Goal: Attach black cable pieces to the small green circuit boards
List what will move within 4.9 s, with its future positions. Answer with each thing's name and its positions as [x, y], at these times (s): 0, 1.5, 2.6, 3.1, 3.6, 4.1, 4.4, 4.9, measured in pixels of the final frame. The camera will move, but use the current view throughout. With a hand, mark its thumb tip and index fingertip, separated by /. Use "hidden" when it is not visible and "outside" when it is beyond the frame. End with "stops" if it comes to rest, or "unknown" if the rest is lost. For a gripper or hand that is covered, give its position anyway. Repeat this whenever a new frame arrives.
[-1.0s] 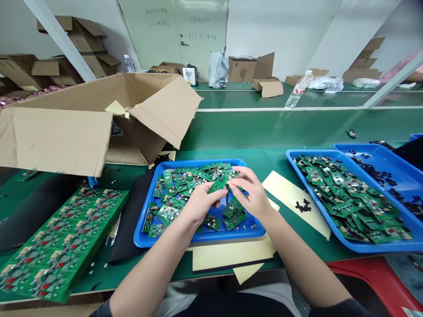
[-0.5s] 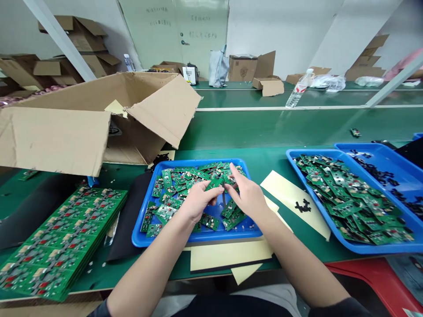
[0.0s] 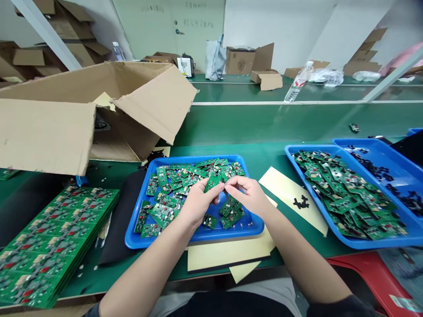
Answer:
small green circuit board: [213, 183] [219, 202] [222, 192] [221, 193] [224, 186] [224, 187] [223, 184] [223, 181]
thin black strip: [225, 191] [225, 188] [226, 188] [227, 183] [231, 179] [237, 178] [237, 185] [232, 191]
left hand: [227, 184]/[218, 192] [229, 191]/[231, 196] [229, 188]/[227, 204] [227, 186]/[228, 200] [228, 190]/[235, 182] [228, 191]/[228, 181] [225, 188]/[225, 179] [221, 187]/[224, 178]
right hand: [225, 187]/[226, 193] [231, 193]/[230, 199] [231, 184]/[227, 189] [235, 179]/[232, 179] [231, 181]/[231, 182] [232, 187]/[232, 189] [232, 192]/[228, 188] [243, 182]/[233, 196]

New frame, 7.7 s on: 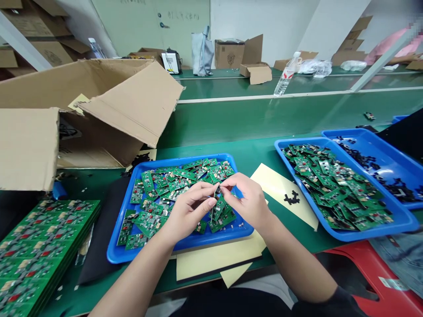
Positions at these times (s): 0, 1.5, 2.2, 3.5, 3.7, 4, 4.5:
thin black strip: [219, 188] [221, 188] [217, 190] [218, 197] [218, 199] [216, 194] [215, 187]
left hand: [217, 200]/[226, 196] [221, 206]/[225, 191] [217, 200]/[219, 187] [216, 203]/[218, 184] [218, 205]/[219, 186] [218, 203]/[218, 189] [216, 196]/[220, 190]
right hand: [224, 188]/[221, 192] [223, 189]/[225, 190] [219, 195]/[220, 197] [218, 202]/[221, 204] [218, 203]/[221, 205] [217, 199]/[219, 202] [223, 190]/[215, 185]

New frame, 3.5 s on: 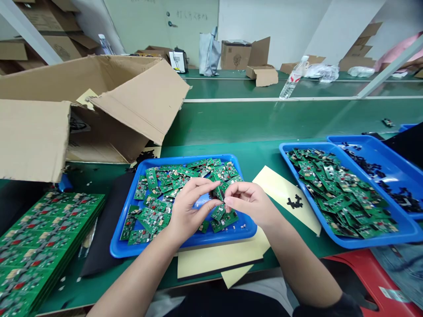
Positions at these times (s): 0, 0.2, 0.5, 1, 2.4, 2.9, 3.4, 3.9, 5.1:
small green circuit board: [220, 194] [221, 196] [219, 194] [221, 205] [221, 190] [224, 189] [223, 189] [223, 188] [225, 193]
thin black strip: [223, 196] [224, 199] [221, 194] [220, 186] stops
left hand: [221, 202]/[224, 184] [223, 205]/[225, 186] [223, 203]/[223, 188] [221, 195]/[224, 190] [223, 200]/[222, 183] [222, 197]/[220, 179] [225, 198]/[221, 183] [221, 196]/[217, 178] [226, 197]/[221, 181]
right hand: [223, 201]/[226, 203] [223, 203]/[226, 205] [222, 198]/[224, 201] [228, 189]/[220, 184] [222, 195]/[222, 195] [226, 191]/[225, 193] [228, 189]/[225, 195] [228, 189]/[227, 193] [225, 191]/[223, 190]

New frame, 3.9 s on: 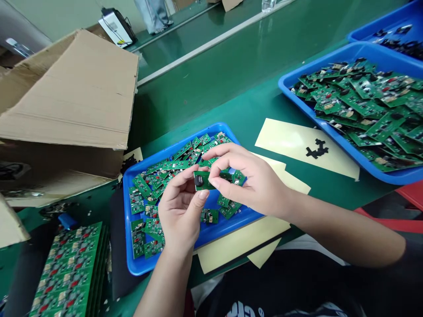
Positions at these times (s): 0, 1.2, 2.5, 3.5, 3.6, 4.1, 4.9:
small green circuit board: [206, 180] [212, 185] [202, 177] [210, 184] [215, 193] [216, 205] [215, 176]
left hand: [208, 190]/[194, 170] [213, 192]/[202, 171] [208, 184]/[194, 172] [210, 187]/[200, 170] [210, 189]/[202, 170] [208, 190]/[218, 180] [202, 176]/[208, 172]
right hand: [213, 180]/[213, 185] [213, 182]/[209, 182] [210, 182]/[210, 185] [213, 176]/[212, 184] [210, 176]/[216, 179] [209, 178]/[205, 182] [208, 153]/[211, 156]

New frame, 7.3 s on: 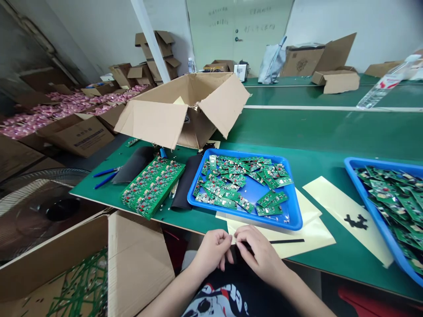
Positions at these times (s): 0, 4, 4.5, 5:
thin black strip: [271, 242] [291, 193] [294, 197] [306, 188]
right hand: [243, 241]/[240, 246] [304, 180]/[300, 183] [312, 177]/[307, 181] [319, 173]/[314, 172]

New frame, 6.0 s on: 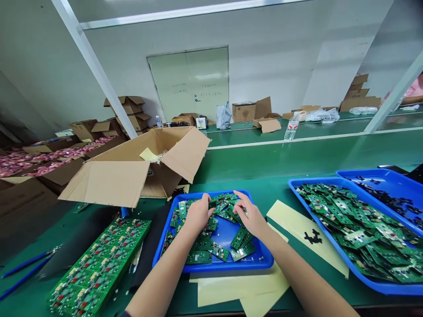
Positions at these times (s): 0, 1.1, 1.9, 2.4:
thin black strip: [237, 214] [242, 234] [232, 215] [230, 214]
small green circuit board: [211, 205] [223, 218] [226, 223] [227, 226]
left hand: [214, 210]/[213, 202] [230, 210]/[230, 214] [232, 216]/[234, 223] [231, 215]/[234, 227]
right hand: [237, 206]/[232, 192] [242, 206]/[240, 206] [238, 215]/[230, 197] [236, 216]/[225, 200]

